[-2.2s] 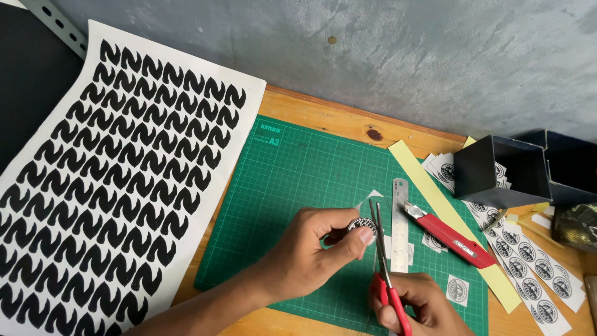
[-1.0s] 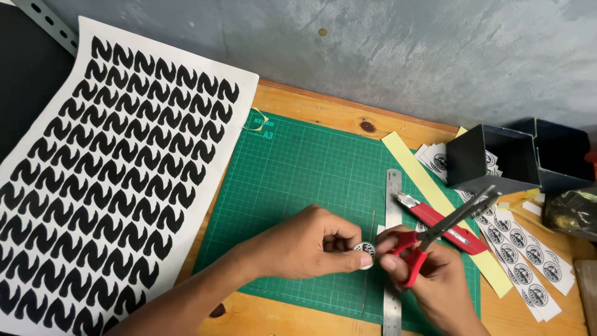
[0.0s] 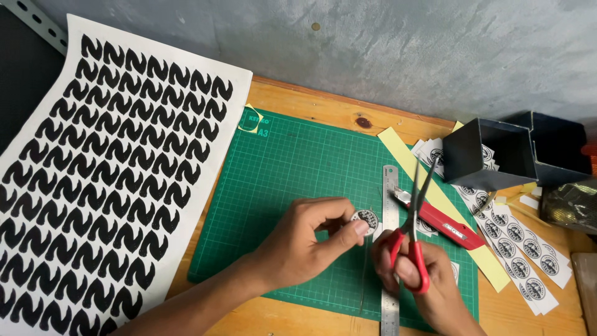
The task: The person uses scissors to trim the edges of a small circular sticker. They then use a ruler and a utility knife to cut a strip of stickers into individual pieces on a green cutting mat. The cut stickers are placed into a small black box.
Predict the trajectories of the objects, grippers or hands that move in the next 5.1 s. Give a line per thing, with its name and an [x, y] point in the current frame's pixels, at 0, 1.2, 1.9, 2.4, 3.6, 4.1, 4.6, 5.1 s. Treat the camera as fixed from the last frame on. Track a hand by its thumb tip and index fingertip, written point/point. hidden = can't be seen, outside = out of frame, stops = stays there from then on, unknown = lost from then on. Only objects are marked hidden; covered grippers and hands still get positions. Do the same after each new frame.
red-handled scissors: [410, 227] [383, 249] [382, 249] [383, 249] [429, 242] [464, 236] [452, 240] [419, 217]
small round sticker: [364, 222] [363, 220] [361, 220] [359, 221] [369, 269] [386, 238] [367, 221] [349, 205]
left hand: [364, 224]/[350, 244] [363, 223]/[353, 245] [361, 223]/[347, 245] [361, 226]/[338, 243] [373, 276]/[345, 275] [380, 256]/[388, 215] [380, 253]/[387, 228] [346, 219]/[341, 177]
right hand: [396, 261]/[390, 278] [380, 289]/[383, 296] [372, 283]/[388, 296] [376, 284]/[384, 295] [373, 260]/[388, 249] [398, 248]/[415, 236] [387, 255]/[405, 247] [390, 239]/[385, 246]

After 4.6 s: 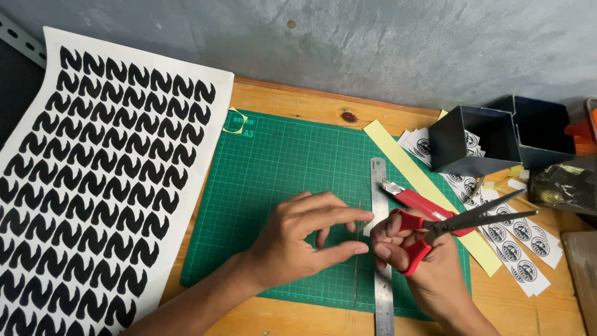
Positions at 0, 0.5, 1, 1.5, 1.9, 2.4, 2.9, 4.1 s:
red-handled scissors: [438, 229] [406, 208] [380, 211] [368, 195] stops
small round sticker: [354, 216] [336, 201] [336, 201] [338, 204] [355, 229] [508, 157] hidden hidden
left hand: [365, 246]/[369, 221] [334, 215]/[327, 173] [342, 215]/[334, 191] [335, 201]/[332, 202] [360, 223]/[362, 218] [359, 210]/[366, 215] [362, 216]/[365, 216] [338, 223]/[367, 211]
right hand: [375, 248]/[392, 239] [376, 232]/[373, 239] [371, 234]/[411, 246] [368, 225]/[380, 230] [361, 238]/[362, 237] [507, 172]/[495, 177] [453, 198]/[450, 198] [364, 223]/[383, 192]

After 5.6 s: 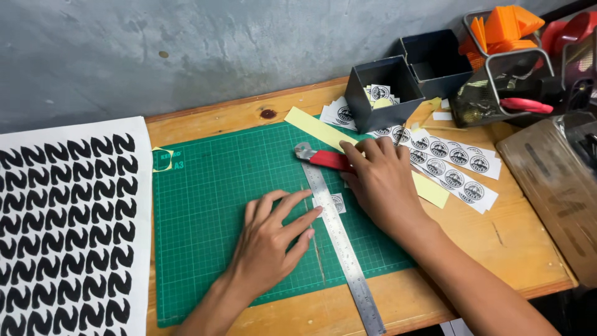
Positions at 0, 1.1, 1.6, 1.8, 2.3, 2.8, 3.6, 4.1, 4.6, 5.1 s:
red utility knife: [338, 161] [349, 168] [345, 170] [349, 166] [350, 169] [339, 183] [341, 182] [358, 158] [359, 148] [356, 149]
steel ruler: [336, 233] [321, 236] [317, 236] [317, 238] [317, 235] [318, 234] [318, 225] stops
left hand: [311, 230]/[321, 212] [333, 261]/[325, 228] [331, 257]/[322, 204] [324, 271]/[317, 198] [329, 267]/[312, 193] [326, 269]/[310, 193] [325, 251]/[307, 181] [325, 254]/[310, 188] [326, 254]/[312, 212] [328, 259]/[312, 213]
right hand: [348, 173]/[343, 145] [336, 205]/[348, 169] [334, 203]/[345, 170] [332, 190]/[351, 167] [340, 206]/[350, 182] [342, 215]/[352, 194] [342, 216]/[354, 194] [335, 184]/[349, 179] [349, 159]/[350, 161] [347, 161]/[343, 157]

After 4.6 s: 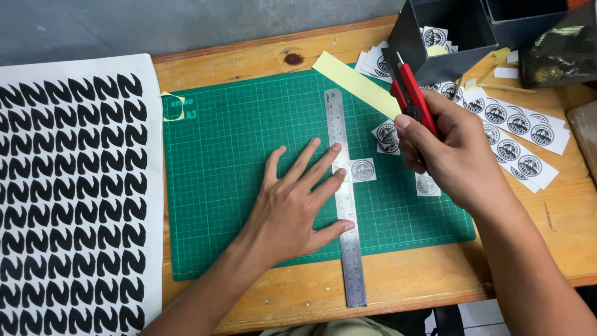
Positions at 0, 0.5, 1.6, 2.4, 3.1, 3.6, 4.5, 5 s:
red utility knife: [415, 105] [410, 104] [380, 218] [328, 230] [358, 254] [375, 238] [409, 205] [409, 205]
square logo sticker: [386, 133] [386, 133] [386, 133] [386, 133] [386, 133] [381, 121] [352, 80] [352, 80]
small white paper offcut: hidden hidden hidden hidden hidden [343, 171] [346, 190] [349, 203]
left hand: [354, 224]/[342, 178] [356, 230]/[342, 178] [353, 226]/[340, 177] [351, 229]/[340, 177] [350, 229]/[335, 178] [351, 235]/[346, 181] [359, 223]/[341, 171] [335, 190]/[330, 194]
right hand: [397, 118]/[397, 120] [393, 120]/[387, 116] [384, 210]/[389, 167] [357, 219]/[363, 171] [393, 246]/[399, 198] [379, 186]/[347, 144] [371, 184]/[361, 177] [357, 185]/[357, 174]

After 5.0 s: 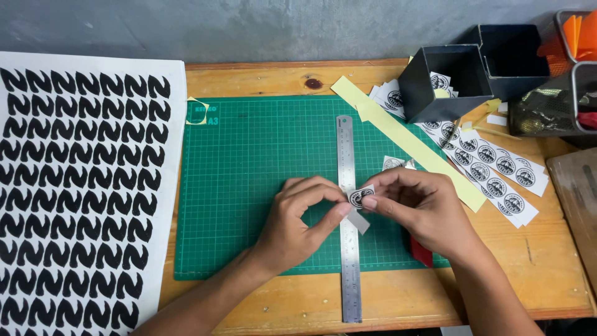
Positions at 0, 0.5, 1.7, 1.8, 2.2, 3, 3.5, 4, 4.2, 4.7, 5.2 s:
square logo sticker: [362, 196] [392, 148] [376, 98] [383, 99] [447, 81] [447, 81] [447, 81] hidden hidden hidden hidden
square logo sticker: [393, 165] [393, 165] [393, 165] [393, 165] [393, 165] [393, 165] [396, 168] [468, 77] [455, 79] stops
square logo sticker: [426, 202] [426, 202] [426, 202] [426, 202] [426, 202] [426, 202] [426, 202] [426, 202] [426, 202] [424, 196] [448, 110]
square logo sticker: [368, 111] [368, 111] [378, 102] [385, 101] hidden hidden hidden hidden hidden hidden hidden
left hand: [349, 205]/[343, 209] [350, 207]/[341, 219] [351, 208]/[343, 216] [352, 210]/[344, 217] [355, 212]/[346, 216] stops
right hand: [366, 204]/[366, 194] [394, 151]/[395, 151] [388, 100]/[379, 86] [405, 94]/[397, 79] [504, 83]/[496, 60] [403, 181]/[404, 146] [401, 178]/[395, 152] [473, 84]/[483, 69] [469, 145]/[473, 144] [433, 200]/[439, 199] [461, 113]/[478, 110]

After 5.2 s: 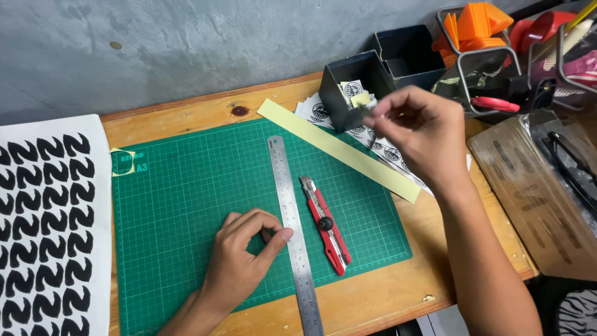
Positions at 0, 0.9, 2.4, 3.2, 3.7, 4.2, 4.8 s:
red utility knife: [325, 225] [325, 225] [300, 239] [305, 198] [304, 178] [297, 180] [297, 178]
steel ruler: [292, 231] [292, 231] [292, 231] [287, 233] [289, 234] [285, 236] [294, 244]
long sticker strip with yellow backing: [339, 148] [339, 148] [279, 190] [273, 184] [296, 153] stops
square logo sticker: [359, 116] [344, 89] stops
left hand: [291, 232]/[277, 241] [286, 228]/[286, 236] [270, 225]/[277, 209] [301, 267]/[291, 233] [302, 313]/[306, 243] [307, 321]/[307, 231] [298, 331]/[315, 249]
right hand: [362, 120]/[375, 115] [413, 126]/[422, 109] [335, 219]/[294, 183] [308, 199]/[316, 190] [305, 172]/[307, 146] [304, 172]/[292, 143] [307, 172]/[290, 142]

